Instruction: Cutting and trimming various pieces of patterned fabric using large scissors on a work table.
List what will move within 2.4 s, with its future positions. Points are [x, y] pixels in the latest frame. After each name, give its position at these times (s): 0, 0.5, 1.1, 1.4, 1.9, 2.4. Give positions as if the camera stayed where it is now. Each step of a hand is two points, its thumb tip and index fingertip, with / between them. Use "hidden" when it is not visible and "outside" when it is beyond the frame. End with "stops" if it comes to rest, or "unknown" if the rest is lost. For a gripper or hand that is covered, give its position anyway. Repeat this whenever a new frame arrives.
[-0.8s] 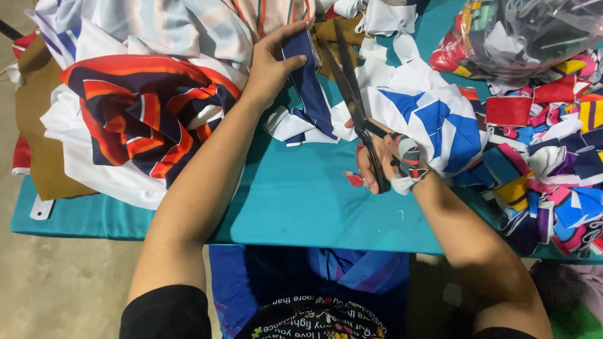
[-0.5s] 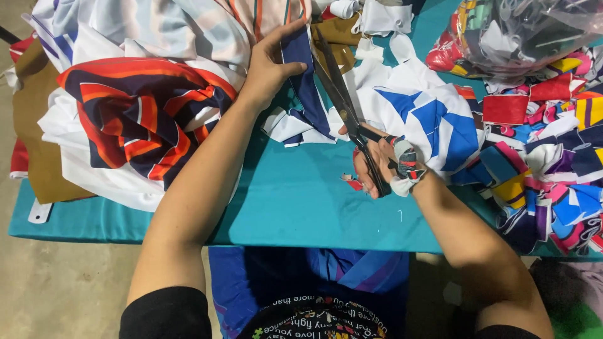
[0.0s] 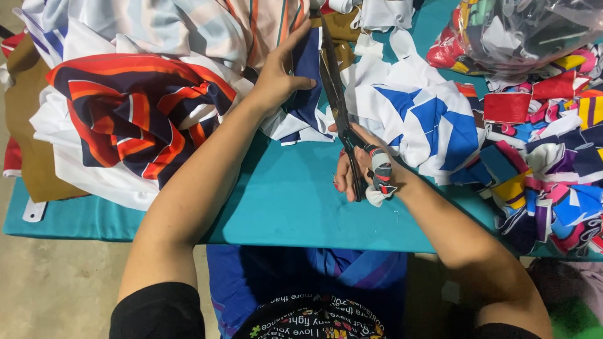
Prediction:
large black scissors: [343, 124] [338, 126] [326, 123] stops
left hand: [316, 83]/[310, 22] [307, 74]/[315, 26] [309, 63]/[306, 25] [299, 51]/[306, 27] [306, 59]/[293, 17] [308, 67]/[300, 16]
right hand: [349, 139]/[326, 130] [347, 172]/[325, 131] [330, 150]/[315, 135] [344, 150]/[315, 138] [336, 155]/[316, 136] [325, 157]/[316, 139]

